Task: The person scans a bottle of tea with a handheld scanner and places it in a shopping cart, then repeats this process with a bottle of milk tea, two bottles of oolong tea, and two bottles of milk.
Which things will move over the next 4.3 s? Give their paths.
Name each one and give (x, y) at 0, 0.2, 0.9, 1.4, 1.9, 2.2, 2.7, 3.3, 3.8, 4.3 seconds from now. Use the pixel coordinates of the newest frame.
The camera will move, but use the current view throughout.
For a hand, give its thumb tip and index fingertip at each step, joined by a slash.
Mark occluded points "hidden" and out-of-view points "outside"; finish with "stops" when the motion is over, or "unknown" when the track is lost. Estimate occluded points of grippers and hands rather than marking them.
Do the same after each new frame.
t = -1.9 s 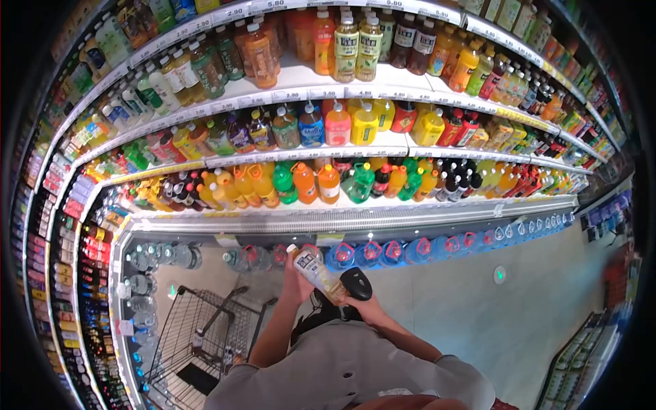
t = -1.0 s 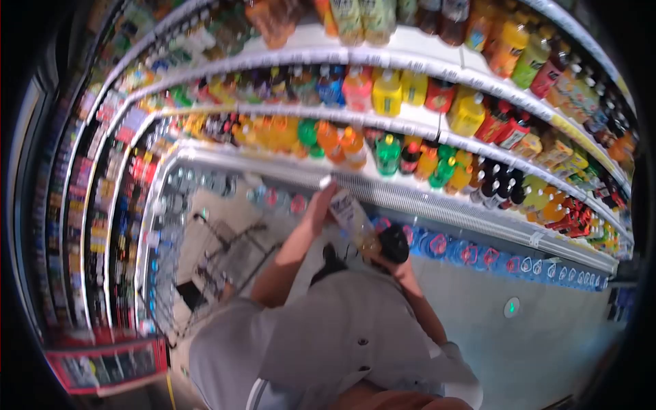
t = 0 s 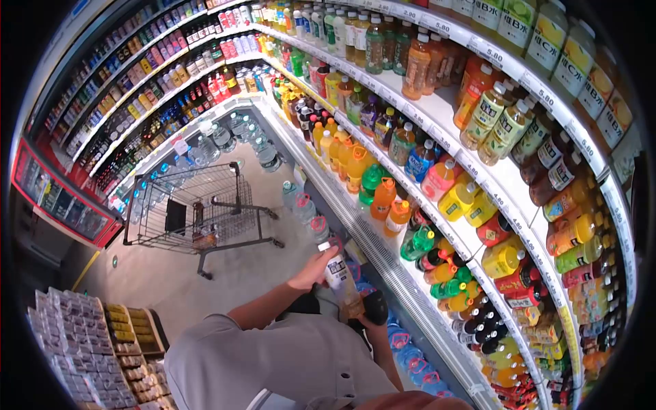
pale tea bottle with white label: (341, 280) (337, 265) (298, 218) (297, 212) (338, 245) (359, 261) (373, 284) (376, 295) (387, 298) (373, 299)
black handheld barcode scanner: (375, 307) (368, 297) (325, 241) (322, 238) (351, 278) (368, 300) (386, 323) (394, 329) (397, 330) (389, 332)
left hand: (335, 247)/(340, 260) (333, 232)/(340, 244) (288, 188)/(296, 199) (293, 188)/(300, 200) (346, 218)/(346, 233) (367, 226)/(368, 248) (380, 245)/(383, 264) (378, 258)/(384, 274) (396, 277)/(398, 280) (382, 291)/(378, 280)
right hand: (355, 317)/(364, 298) (348, 304)/(361, 289) (306, 251)/(319, 241) (306, 246)/(318, 236) (331, 277)/(346, 271) (349, 296)/(370, 292) (366, 321)/(380, 310) (373, 330)/(386, 316) (377, 332)/(391, 320) (372, 334)/(382, 322)

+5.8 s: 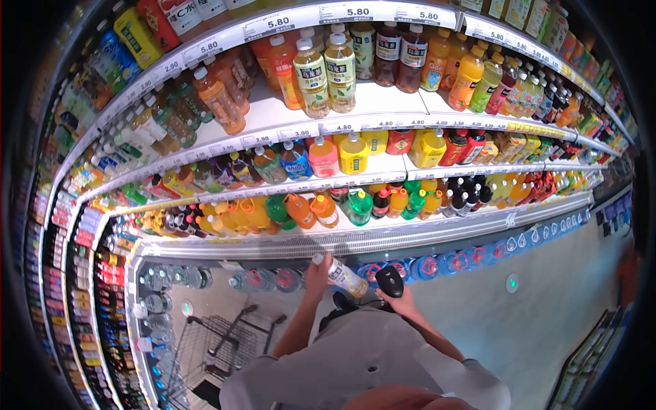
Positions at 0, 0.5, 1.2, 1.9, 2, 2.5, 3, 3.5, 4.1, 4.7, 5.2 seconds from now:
pale tea bottle with white label: (343, 277) (317, 280) (334, 280) (396, 89) (398, 78) (380, 74) (372, 73) (369, 64) (369, 64) hidden hidden
black handheld barcode scanner: (390, 282) (371, 281) (378, 277) (425, 253) (428, 252) (436, 255) (429, 258) (410, 264) (359, 307) (339, 364) (322, 381)
left hand: (326, 256)/(331, 260) (304, 259)/(309, 266) (323, 260)/(324, 265) (412, 69)/(401, 66) (418, 58)/(403, 56) (402, 70)/(391, 45) (379, 62)/(385, 49) (342, 274)/(337, 270) (332, 304)/(328, 301) (304, 380)/(304, 384) (268, 404)/(270, 406)
right hand: (378, 291)/(382, 287) (359, 290)/(363, 290) (369, 286)/(372, 283) (417, 263)/(418, 264) (420, 263)/(422, 263) (427, 264)/(429, 262) (420, 269)/(423, 266) (402, 275)/(404, 272) (353, 319)/(356, 307) (338, 374)/(341, 367) (315, 389)/(318, 385)

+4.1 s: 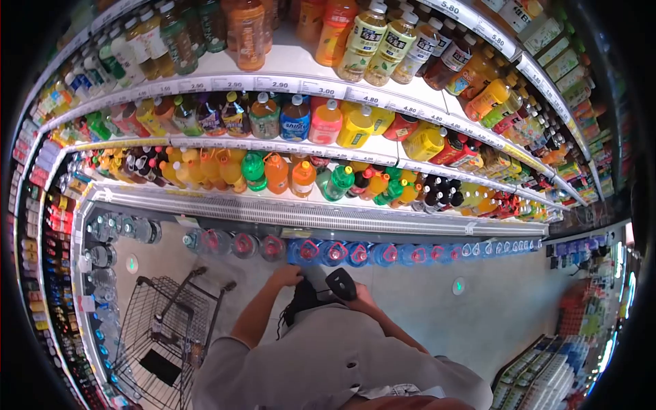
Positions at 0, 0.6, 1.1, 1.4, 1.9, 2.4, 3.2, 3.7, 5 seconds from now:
black handheld barcode scanner: (341, 285) (311, 343) (292, 361) (255, 372) (207, 385) (217, 392) (180, 386) (191, 392) (311, 376)
dark oolong tea bottle: hidden hidden (187, 348) (187, 348) (187, 348) (184, 344) (145, 356) (171, 363) (275, 359)
left hand: (302, 278)/(297, 274) (260, 357)/(260, 360) (224, 382)/(225, 384) (185, 370)/(185, 368) (178, 356)/(176, 356) (185, 347)/(178, 339) (133, 351)/(141, 344) (156, 348)/(176, 355) (277, 350)/(277, 342)
right hand: (335, 297)/(338, 285) (310, 354)/(312, 347) (284, 370)/(286, 365) (245, 379)/(247, 373) (203, 387)/(202, 382) (212, 395)/(214, 390) (179, 395)/(183, 389) (188, 399)/(192, 393) (303, 384)/(305, 378)

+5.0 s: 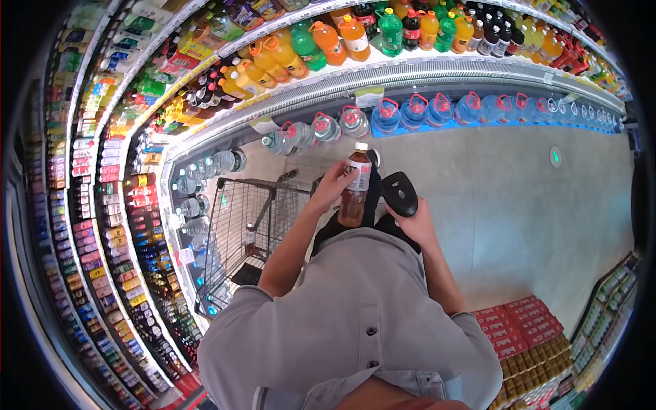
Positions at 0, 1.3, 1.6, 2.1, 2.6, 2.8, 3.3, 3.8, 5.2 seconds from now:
black handheld barcode scanner: (399, 194) (450, 36) (468, 43) (503, 54) (506, 50) (504, 53) (489, 64) (411, 82) (257, 201)
dark oolong tea bottle: (355, 186) outside hidden hidden hidden hidden hidden hidden hidden
left hand: (354, 170)/(356, 166) outside unknown
right hand: (389, 207)/(393, 201) (432, 37)/(435, 38) (456, 46)/(459, 44) (491, 50)/(493, 51) (495, 46)/(497, 50) (493, 51)/(495, 56) (481, 67)/(481, 68) (404, 98)/(405, 93) (260, 211)/(263, 205)

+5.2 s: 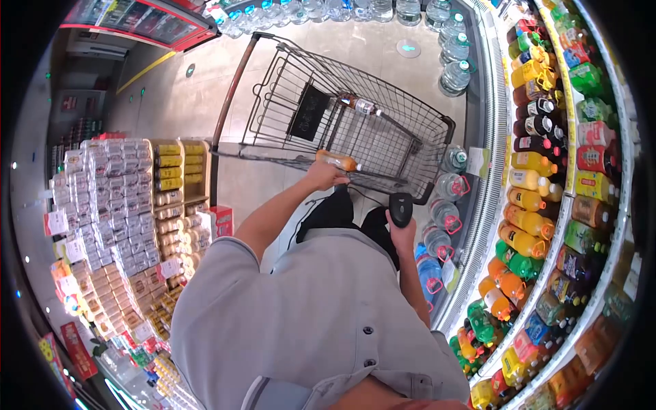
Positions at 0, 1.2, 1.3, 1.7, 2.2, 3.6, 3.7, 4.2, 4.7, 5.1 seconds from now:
black handheld barcode scanner: (401, 209) (372, 238) (373, 253) (374, 303) (383, 312) (367, 323) (375, 329) (414, 334) (433, 360) (441, 364)
orange-labelled tea bottle: (338, 161) (353, 176) (352, 178) (355, 167) (353, 259) (404, 250) (403, 255) (443, 306) (458, 348) (464, 352)
left hand: (347, 181)/(338, 178) (346, 179)/(350, 170) (350, 182)/(354, 173) (359, 174)/(365, 162) (352, 249)/(381, 258) (422, 249)/(416, 256) (422, 255)/(418, 260) (460, 309)/(466, 301) (479, 356)/(480, 344) (483, 364)/(493, 346)
right hand: (388, 211)/(393, 212) (359, 230)/(364, 238) (360, 243)/(367, 252) (367, 295)/(369, 298) (374, 314)/(382, 311) (352, 327)/(361, 325) (361, 328)/(369, 327) (411, 326)/(416, 324) (428, 355)/(434, 350) (435, 360)/(443, 358)

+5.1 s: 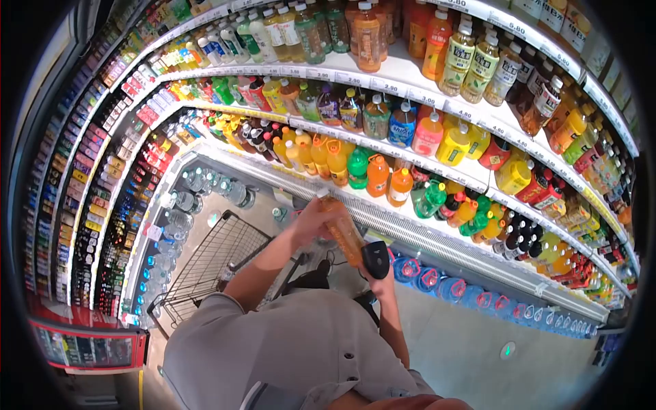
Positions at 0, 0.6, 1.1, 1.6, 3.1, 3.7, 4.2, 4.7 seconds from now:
black handheld barcode scanner: (375, 259) (367, 247) (359, 248) (354, 249) (363, 272) (274, 271) (267, 275) (265, 280)
orange-labelled tea bottle: (343, 233) (309, 34) (341, 29) (347, 32) hidden hidden hidden hidden
dark oolong tea bottle: (226, 279) (226, 279) (226, 279) (226, 279) (226, 279) (226, 279) (226, 279) (237, 289)
left hand: (339, 208)/(335, 198) (317, 27)/(298, 19) (344, 36)/(335, 30) (343, 53)/(336, 44) (252, 275)/(244, 268) (237, 289)/(238, 291) (226, 276)/(223, 268) (243, 281)/(242, 278)
right hand: (359, 268)/(366, 257) (353, 253)/(359, 248) (344, 252)/(351, 246) (341, 255)/(345, 252) (352, 279)/(356, 281) (270, 283)/(275, 277) (260, 283)/(269, 278) (257, 289)/(268, 285)

